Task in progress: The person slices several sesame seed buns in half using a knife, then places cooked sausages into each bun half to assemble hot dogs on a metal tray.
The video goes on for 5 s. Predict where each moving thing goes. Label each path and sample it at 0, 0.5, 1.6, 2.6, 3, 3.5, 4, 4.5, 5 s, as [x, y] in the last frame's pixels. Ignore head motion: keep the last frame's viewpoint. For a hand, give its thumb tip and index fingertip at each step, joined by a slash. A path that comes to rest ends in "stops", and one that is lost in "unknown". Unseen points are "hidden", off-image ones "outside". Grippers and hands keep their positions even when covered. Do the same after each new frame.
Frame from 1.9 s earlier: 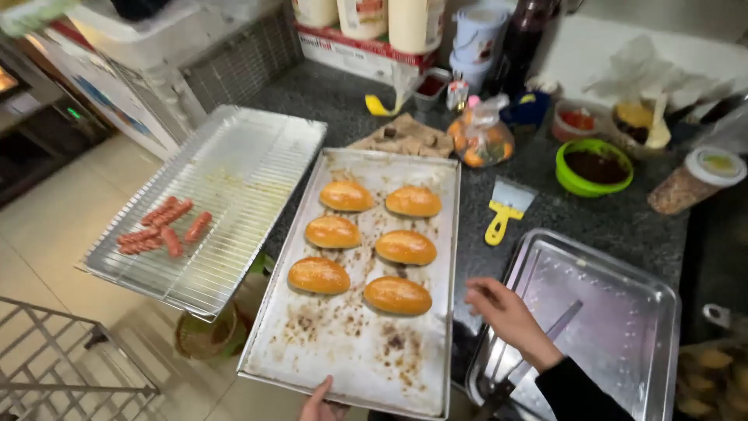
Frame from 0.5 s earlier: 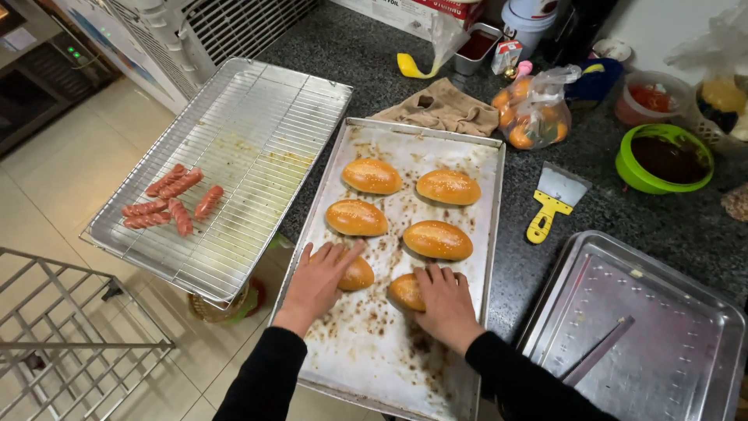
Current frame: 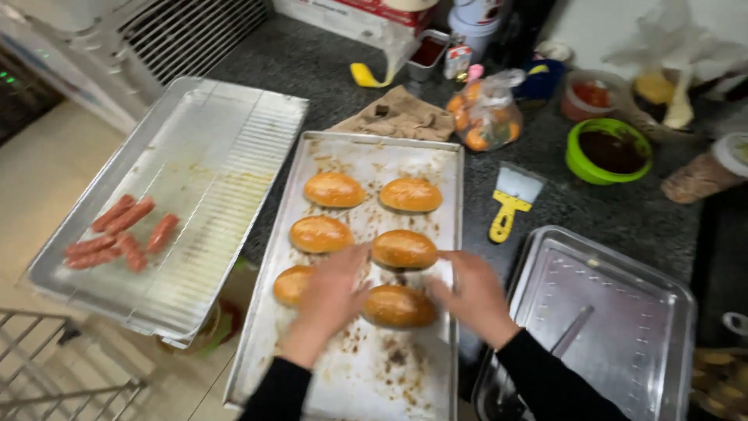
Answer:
yellow-handled scraper: [512, 201] [514, 194] [379, 357] [313, 369] [308, 307] [277, 394] [246, 392] [253, 329] [340, 281]
sesame seed bun: [399, 306] [399, 306] [399, 306] [399, 306] [399, 306] [384, 295] [395, 333] stops
sesame seed bun: [294, 285] [294, 285] [294, 285] [294, 285] [306, 267] [303, 273] [303, 273] [299, 320] [298, 314]
left hand: [373, 286]/[373, 246] [505, 222]/[508, 190] [372, 392]/[375, 365] [327, 400]/[315, 371] [323, 335]/[310, 311] outside/[270, 402] outside/[240, 404] [264, 361]/[246, 337] [356, 306]/[353, 311]
right hand: [432, 278]/[440, 255] [600, 305]/[607, 291] [453, 318]/[450, 304] [452, 331]/[447, 293] [453, 334]/[449, 291] [393, 321]/[385, 269] [313, 307]/[306, 252] [295, 346]/[299, 286] [457, 283]/[464, 253]

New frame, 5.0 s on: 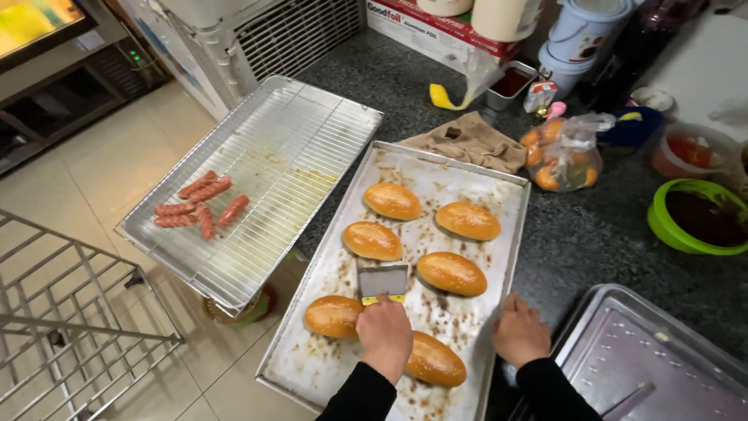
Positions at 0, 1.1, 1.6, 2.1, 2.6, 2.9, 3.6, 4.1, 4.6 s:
yellow-handled scraper: [383, 292] [429, 302] [357, 328] [319, 336] [272, 349] [369, 282] [448, 248] [467, 245] [402, 248]
sesame seed bun: [451, 274] [451, 274] [446, 271] [451, 305] stops
sesame seed bun: [373, 241] [373, 241] [373, 241] [373, 241] [345, 267] [358, 269] stops
left hand: [393, 320]/[389, 325] [399, 318]/[422, 305] [342, 362]/[343, 326] [313, 369]/[304, 339] [279, 379]/[264, 352] [360, 317]/[357, 286] [424, 266]/[439, 247] [447, 256]/[455, 253] [407, 271]/[398, 273]
right hand: [501, 322]/[514, 293] [500, 320]/[511, 300] [450, 298]/[449, 237] [387, 264]/[401, 215] [338, 287]/[348, 232] [457, 259]/[475, 240] [506, 292]/[516, 275] stops

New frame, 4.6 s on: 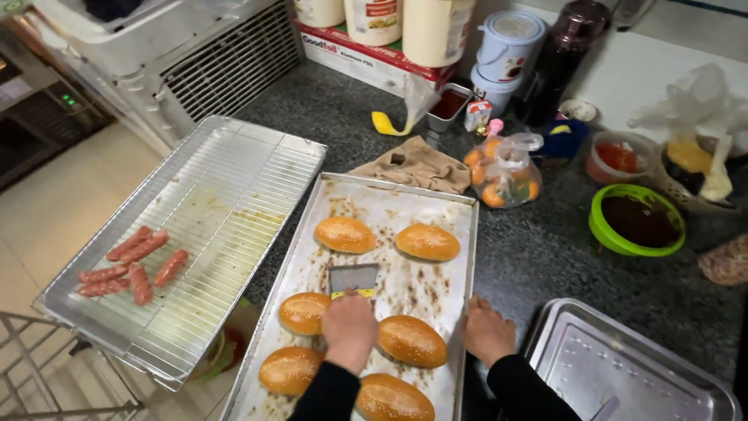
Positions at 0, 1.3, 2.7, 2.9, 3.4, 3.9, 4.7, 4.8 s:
yellow-handled scraper: [353, 288] [521, 275] [511, 294] stops
long bread knife: [605, 409] [605, 409] [289, 410] outside [309, 416] [352, 376] outside [411, 388]
sesame seed bun: [394, 401] [394, 401] [394, 401] [394, 401] [388, 408] outside [424, 384] [414, 383]
left hand: [361, 311]/[353, 314] [512, 310]/[506, 273] outside outside outside outside outside outside
right hand: [467, 316]/[473, 299] outside/[663, 411] [436, 312]/[435, 304] [430, 301]/[440, 306] [388, 369]/[394, 368] [370, 405]/[387, 415] [452, 335]/[403, 335] [441, 330]/[396, 330]

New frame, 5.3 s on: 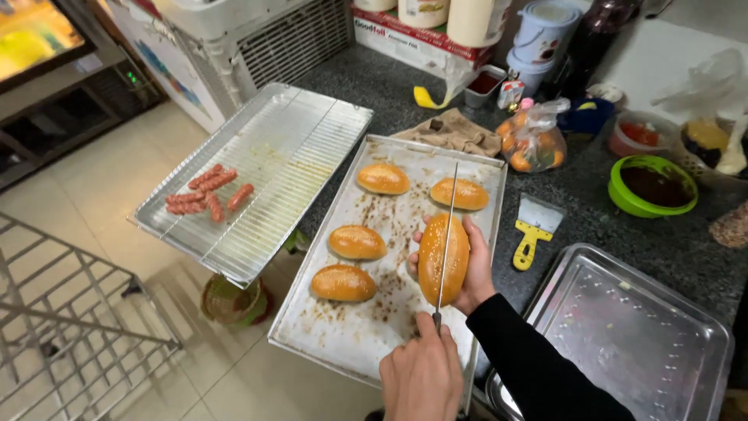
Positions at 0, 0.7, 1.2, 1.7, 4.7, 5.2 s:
long bread knife: [445, 249] [434, 262] [426, 265] [436, 275] hidden [468, 238]
sesame seed bun: [443, 258] [433, 266] [425, 271] [436, 258] [424, 321] [424, 321]
sesame seed bun: hidden hidden hidden hidden [437, 273] [472, 241]
left hand: [447, 330]/[431, 327] [440, 340]/[428, 343] [437, 339]/[425, 345] [440, 360]/[425, 361] unknown
right hand: [465, 215]/[426, 221] [447, 224]/[414, 231] [442, 227]/[409, 233] [449, 220]/[417, 227] [434, 243]/[435, 254] [498, 206]/[445, 217]

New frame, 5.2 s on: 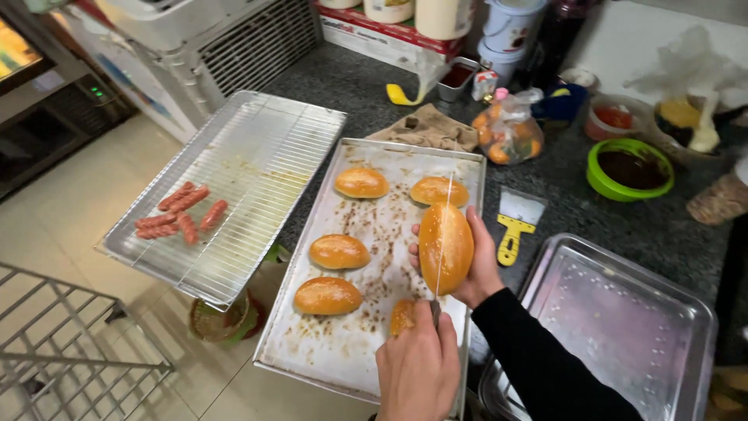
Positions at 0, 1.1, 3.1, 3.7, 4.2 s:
long bread knife: [443, 243] [441, 263] [375, 335] [301, 332] hidden
sesame seed bun: [327, 296] [327, 296] [327, 296] [327, 296] [315, 312]
sesame seed bun: [445, 248] [444, 262] [432, 258] stops
left hand: [445, 317]/[431, 310] [445, 347]/[436, 350] outside/[376, 418] [318, 414]/[326, 408] unknown
right hand: [471, 206]/[420, 222] [455, 225]/[420, 230] [443, 232]/[440, 233] [337, 262]/[345, 266] [300, 299]/[317, 287]

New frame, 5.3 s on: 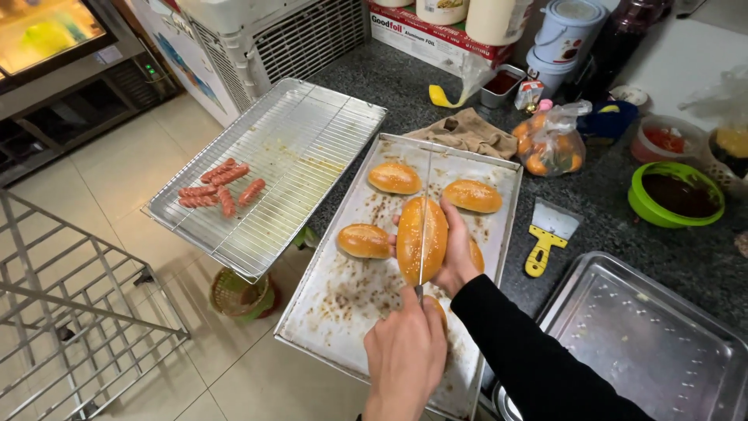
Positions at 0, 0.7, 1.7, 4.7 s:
long bread knife: [424, 228] [425, 240] [424, 255] hidden
sesame seed bun: [422, 240] [423, 249] [423, 252] [371, 317]
left hand: [429, 301]/[418, 301] [432, 320]/[422, 319] [433, 335]/[416, 314] unknown
right hand: [444, 196]/[399, 217] [437, 206]/[406, 217] [438, 207]/[407, 215] [370, 203]/[364, 221]

